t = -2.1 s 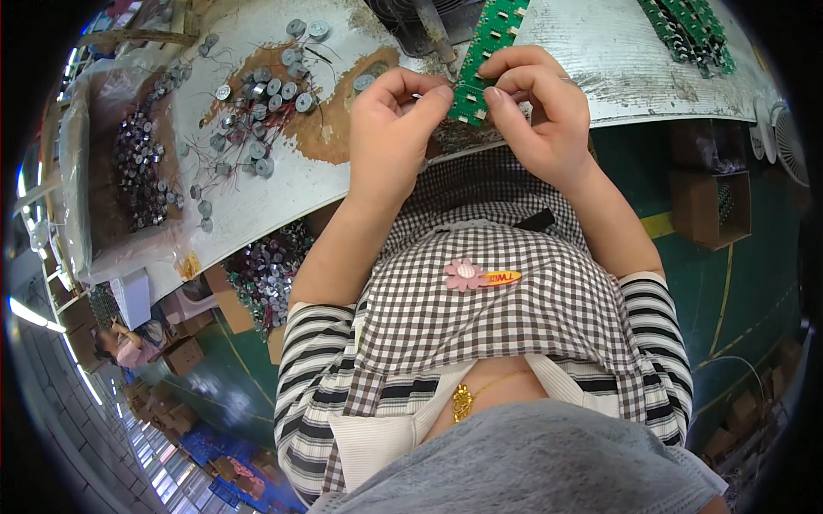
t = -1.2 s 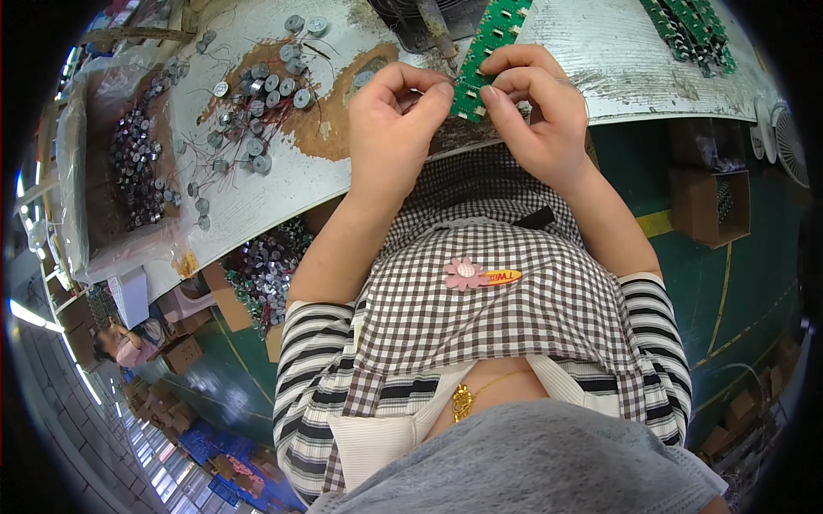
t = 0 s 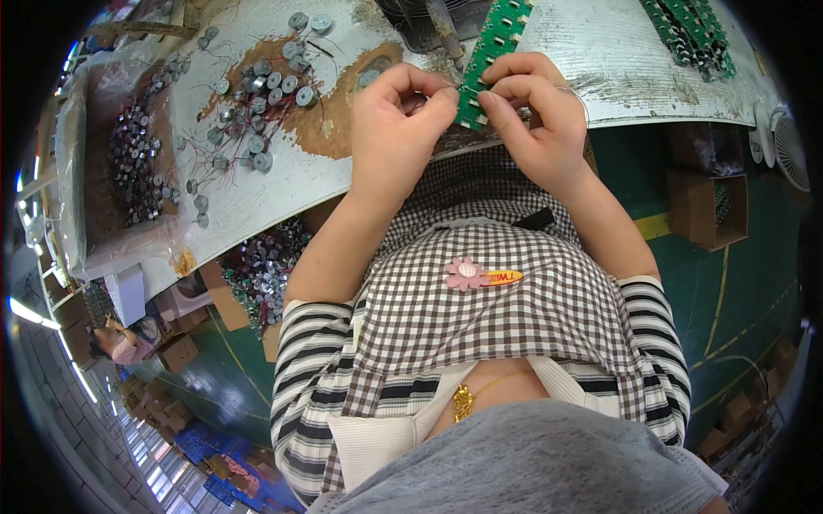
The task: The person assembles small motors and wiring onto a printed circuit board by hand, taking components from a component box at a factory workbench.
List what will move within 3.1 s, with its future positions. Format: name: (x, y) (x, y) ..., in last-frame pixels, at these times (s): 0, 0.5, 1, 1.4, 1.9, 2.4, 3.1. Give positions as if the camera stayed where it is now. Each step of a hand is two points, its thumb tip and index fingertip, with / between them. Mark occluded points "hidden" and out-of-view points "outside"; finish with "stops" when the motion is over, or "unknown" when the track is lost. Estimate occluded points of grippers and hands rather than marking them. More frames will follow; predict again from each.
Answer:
green circuit board strip: (492, 58) (502, 79) (498, 76) (498, 83) (495, 84) (494, 86) (496, 77)
small silver wired motor: (320, 24) (321, 24) (322, 24) (337, 62) (359, 116) (360, 134) (388, 157)
left hand: (450, 91)/(447, 90) (348, 47)/(335, 32) (316, 30)/(308, 27) (332, 111)/(331, 105) (338, 124)/(336, 117) (327, 136)/(321, 124) (370, 94)/(372, 89)
right hand: (484, 98)/(495, 95) (522, 84)/(520, 85) (512, 83)/(512, 84) (512, 88)/(516, 91) (505, 89)/(511, 92) (503, 92)/(508, 93) (512, 99)/(520, 97)

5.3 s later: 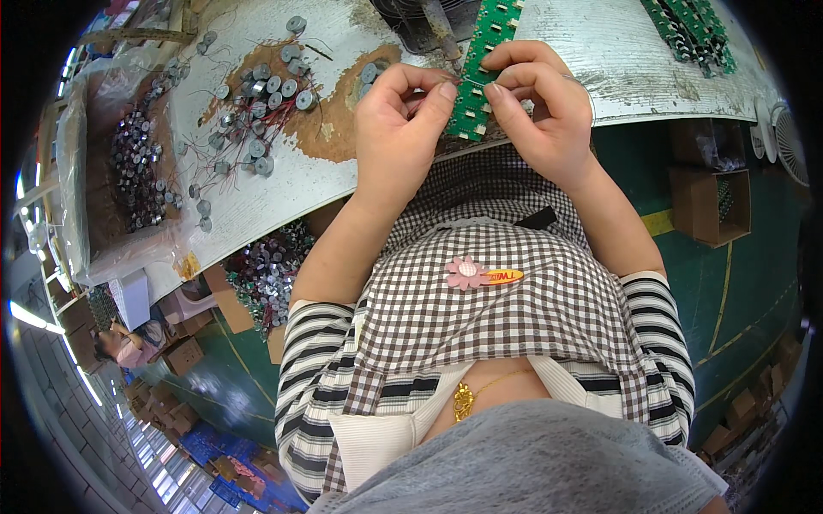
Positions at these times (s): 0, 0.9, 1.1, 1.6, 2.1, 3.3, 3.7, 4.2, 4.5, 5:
green circuit board strip: (484, 64) (482, 66) (481, 66) (481, 63) (480, 71) (483, 86) (483, 86) (485, 89) (477, 90) (476, 84)
small silver wired motor: hidden (425, 139) (426, 140) hidden hidden (372, 117) stops
left hand: (451, 87)/(447, 83) (428, 89)/(424, 92) (444, 90)/(439, 91) (452, 84)/(447, 82) (452, 91)/(446, 92) (284, 34)/(274, 29) (278, 26)/(284, 18) (340, 106)/(342, 100) (396, 104)/(400, 99) (453, 94)/(447, 95)
right hand: (491, 91)/(501, 87) (490, 94)/(497, 91) (489, 94)/(499, 91) (486, 90)/(495, 85) (489, 102)/(500, 98) (507, 75)/(509, 73) (504, 74)/(506, 75) (509, 78)/(512, 78) (494, 92)/(499, 87) (490, 96)/(499, 90)

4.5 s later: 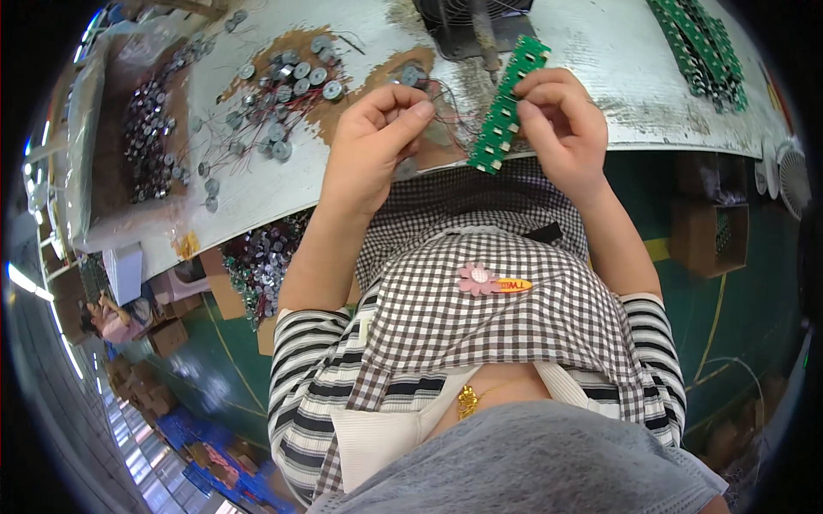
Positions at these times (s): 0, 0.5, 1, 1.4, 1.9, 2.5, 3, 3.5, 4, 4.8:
green circuit board strip: (507, 103) (508, 97) (506, 93) (509, 102) (502, 98) (514, 114) (508, 115) (503, 120) (502, 121) (496, 122)
left hand: (428, 106)/(431, 101) (484, 104)/(477, 104) (484, 97)/(481, 99) (487, 100)/(482, 102) (482, 88)/(474, 95) (480, 99)/(468, 86) (328, 52)/(331, 41) (387, 95)/(381, 88) (403, 107)/(406, 89) (462, 99)/(460, 94)
right hand: (522, 107)/(528, 103) (519, 110)/(529, 105) (514, 105)/(521, 99) (519, 116)/(530, 110) (514, 102)/(520, 98) (536, 99)/(543, 93) (533, 91)/(536, 91) (524, 101)/(531, 100) (519, 102)/(530, 104) (514, 115)/(521, 110)

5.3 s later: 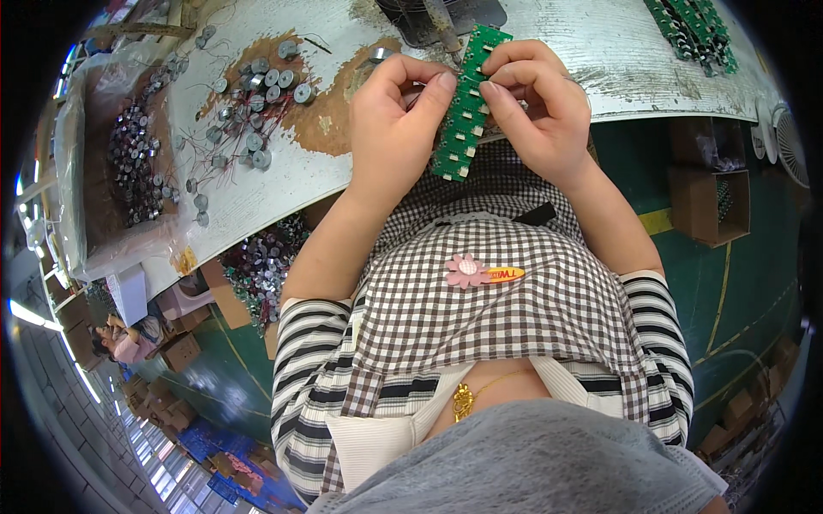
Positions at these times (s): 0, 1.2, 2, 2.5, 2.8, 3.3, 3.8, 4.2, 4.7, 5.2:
green circuit board strip: (468, 103) (468, 94) (470, 107) (472, 106) (469, 96) (474, 103) (474, 111) (471, 122) (469, 123) (462, 118)
left hand: (451, 80)/(446, 81) (455, 71)/(448, 70) (454, 84)/(447, 87) (455, 83)/(449, 82) (454, 73)/(447, 72) (458, 81)/(450, 83) (263, 53)/(266, 33) (181, 51)/(175, 39) (244, 89)/(238, 87) (329, 84)/(307, 57)
right hand: (486, 90)/(496, 84) (478, 77)/(483, 71) (480, 93)/(490, 88) (483, 84)/(494, 80) (478, 77)/(483, 71) (488, 73)/(498, 67) (494, 73)/(505, 72) (489, 70)/(500, 72) (495, 69)/(506, 72) (488, 83)/(496, 77)

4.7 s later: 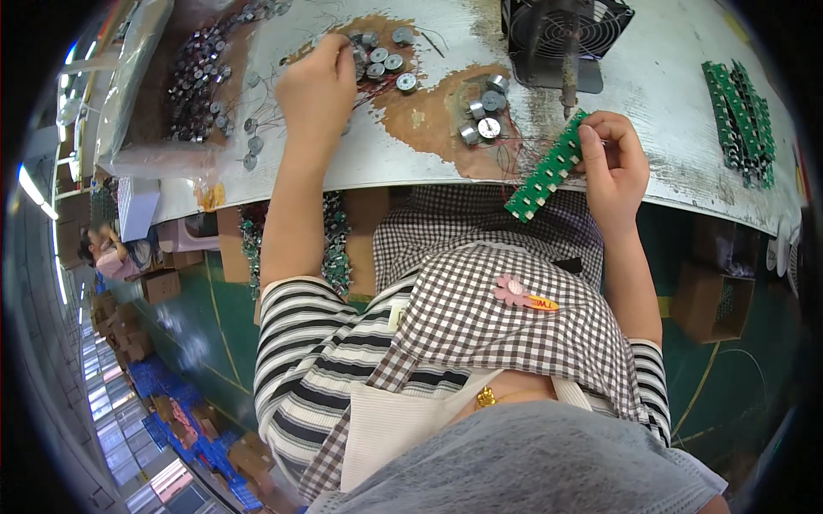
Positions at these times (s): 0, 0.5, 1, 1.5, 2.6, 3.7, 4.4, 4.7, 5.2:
small silver wired motor: hidden (450, 142) hidden hidden hidden (485, 154) stops
small silver wired motor: (406, 84) (406, 84) (406, 84) (406, 84) (406, 84) hidden hidden (410, 121) (434, 150)
left hand: (356, 52)/(350, 47) (457, 85)/(442, 51) (540, 127)/(536, 128) (551, 131)/(544, 126) (553, 122)/(545, 121) (410, 76)/(382, 90) (434, 105)/(429, 88) (423, 118)/(411, 97) (453, 103)/(453, 97)
right hand: (585, 130)/(593, 136) (577, 140)/(585, 137) (578, 146)/(585, 146) (578, 142)/(586, 138) (574, 136)/(579, 130) (590, 138)/(596, 138) (596, 136)/(601, 142) (595, 143)/(603, 145) (578, 145)/(586, 146)

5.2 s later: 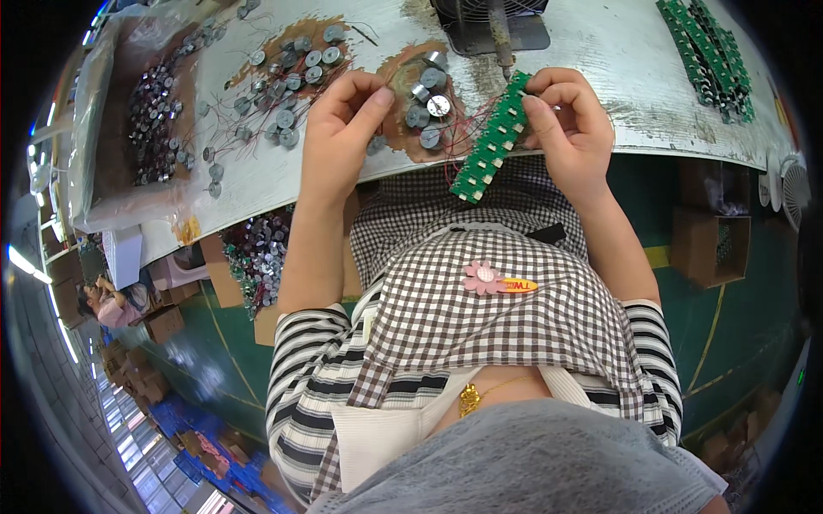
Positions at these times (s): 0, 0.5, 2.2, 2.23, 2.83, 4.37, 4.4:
green circuit board strip: (495, 137) (488, 139) (485, 145) (485, 145) (486, 147) (420, 96) (420, 88)
left hand: (386, 91)/(386, 85) (480, 96)/(475, 95) (494, 82)/(486, 89) (494, 82)/(486, 89) (497, 87)/(489, 92) (391, 89)/(419, 81) (395, 91)/(421, 83)
right hand: (528, 104)/(537, 104) (519, 115)/(530, 111) (520, 108)/(530, 107) (520, 108)/(531, 107) (521, 107)/(527, 105) (419, 111)/(428, 105) (422, 89)/(432, 85)

